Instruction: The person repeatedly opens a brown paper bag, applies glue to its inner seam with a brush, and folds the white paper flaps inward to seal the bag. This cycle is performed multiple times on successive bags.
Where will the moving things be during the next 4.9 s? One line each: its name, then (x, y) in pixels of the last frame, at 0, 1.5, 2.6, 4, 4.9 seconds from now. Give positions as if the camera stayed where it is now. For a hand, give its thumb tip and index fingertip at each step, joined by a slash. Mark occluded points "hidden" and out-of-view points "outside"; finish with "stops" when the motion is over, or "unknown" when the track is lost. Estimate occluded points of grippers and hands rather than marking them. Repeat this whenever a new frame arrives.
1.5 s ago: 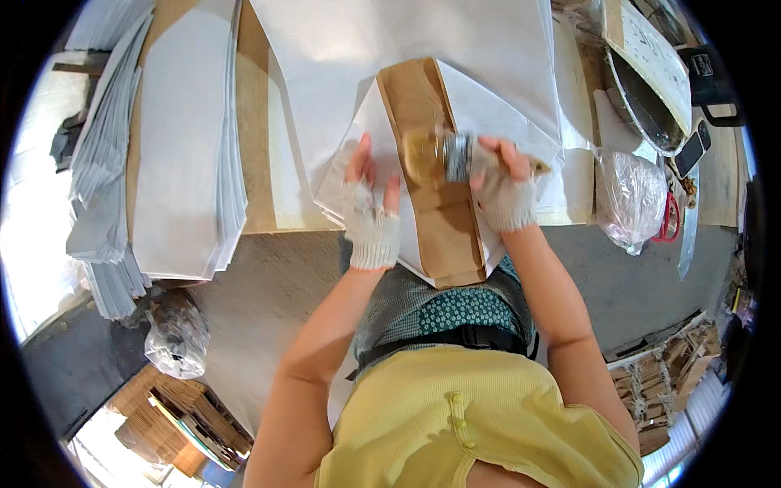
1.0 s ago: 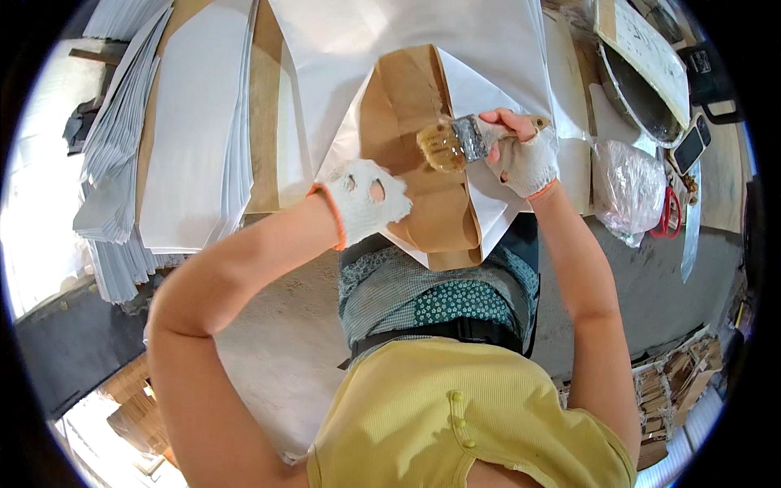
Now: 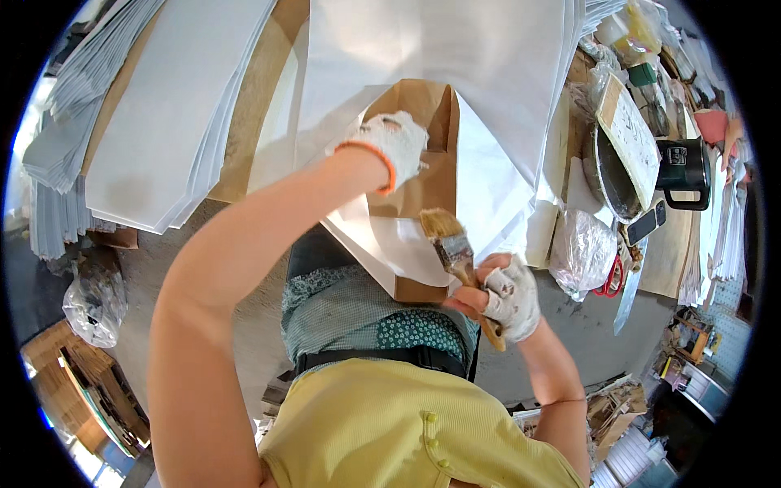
wooden-handled glue brush: (459, 262) (450, 119) (476, 264) (465, 144) (619, 232)
white paper bag with brown lining: (427, 116) (413, 129) (422, 122) (428, 119) (436, 95)
left hand: (406, 164)/(400, 151) (435, 172)/(392, 110) (368, 134)/(379, 92) (361, 186)/(364, 154) (354, 179)/(356, 145)
right hand: (461, 297)/(452, 289) (476, 132)/(452, 116) (475, 264)/(480, 268) (475, 125)/(469, 138) (615, 249)/(624, 226)

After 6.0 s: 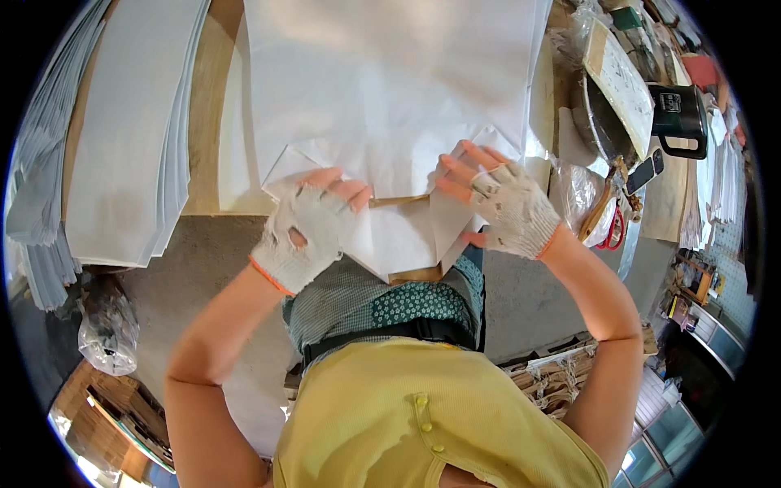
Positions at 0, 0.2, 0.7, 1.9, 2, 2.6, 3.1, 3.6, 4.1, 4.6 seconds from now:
white paper bag with brown lining: (393, 110) (386, 125) (393, 98) (410, 84) (408, 71) outside (49, 107) (105, 129) stops
white paper bag with brown lining: hidden hidden (416, 247) (416, 247) (416, 247) (416, 247) (416, 247) (384, 28) (401, 83) (389, 64)
left hand: (329, 222)/(358, 197) (330, 237)/(351, 210) (353, 153)/(343, 146) (378, 218)/(386, 170) (404, 221)/(413, 170) (391, 204)/(395, 158) (69, 197)/(71, 195) (222, 143)/(211, 125) (400, 217)/(390, 153) (381, 140)/(351, 104)
right hand: (478, 210)/(452, 183) (463, 227)/(460, 222) (446, 151)/(454, 148) (466, 151)/(467, 136) (454, 129)/(457, 127) (543, 86)/(533, 83) (532, 117)/(542, 107) (468, 127)/(468, 94) (426, 210)/(412, 147) (461, 142)/(469, 139)

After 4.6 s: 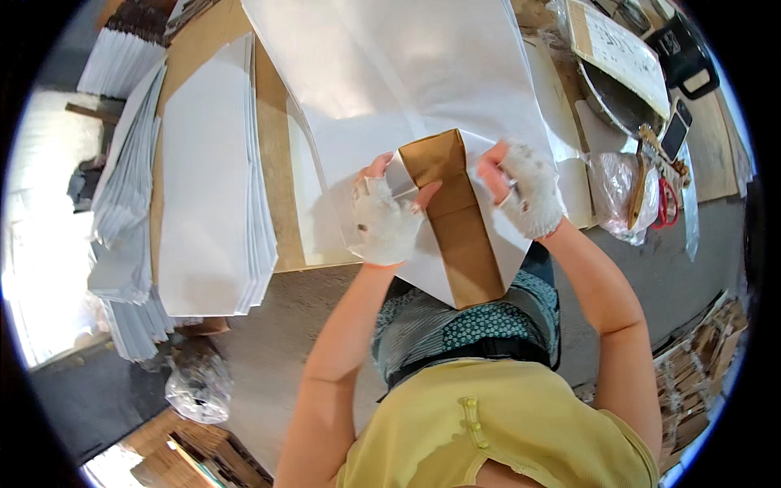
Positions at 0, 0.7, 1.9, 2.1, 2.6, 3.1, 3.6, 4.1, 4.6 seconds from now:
white paper bag with brown lining: (409, 122) (397, 105) (407, 119) (406, 121) (409, 124) (412, 130) (411, 135) (414, 120) (415, 133)
left hand: (425, 186)/(391, 162) (409, 182)/(386, 156) (430, 163)/(419, 165) (430, 165)/(422, 171) (425, 159)/(418, 167) (426, 155)/(415, 164) (440, 171)/(437, 167) (437, 138)/(427, 147) (445, 135)/(439, 129)
right hand: (483, 170)/(490, 165) (422, 172)/(416, 164) (475, 170)/(464, 151) (474, 172)/(462, 153) (471, 170)/(474, 141) (477, 171)/(483, 142) (493, 159)/(484, 155) (488, 201)/(477, 193) (486, 227)/(488, 215)

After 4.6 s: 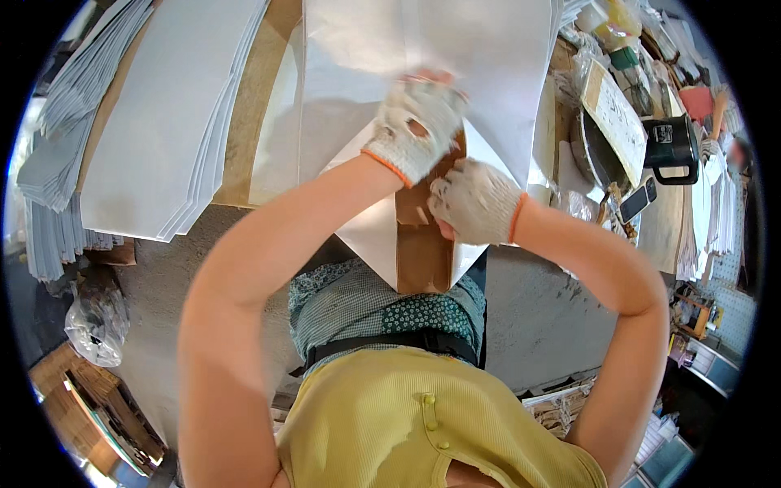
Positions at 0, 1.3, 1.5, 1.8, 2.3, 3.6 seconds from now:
wooden-handled glue brush: (604, 210) (604, 210) (604, 210) (604, 210) (604, 210) (623, 187)
white paper bag with brown lining: (421, 104) (423, 141) (420, 144) (425, 114) (434, 64) (427, 82)
left hand: (446, 119)/(440, 111) (384, 209)/(383, 189) (396, 226)/(393, 192) (389, 201)/(382, 183) (360, 218)/(364, 179) (381, 245)/(396, 217)
right hand: (450, 217)/(455, 207) (487, 193)/(492, 185) (470, 202)/(481, 198) (453, 202)/(467, 192) (589, 230)/(586, 209) (638, 180)/(627, 183)

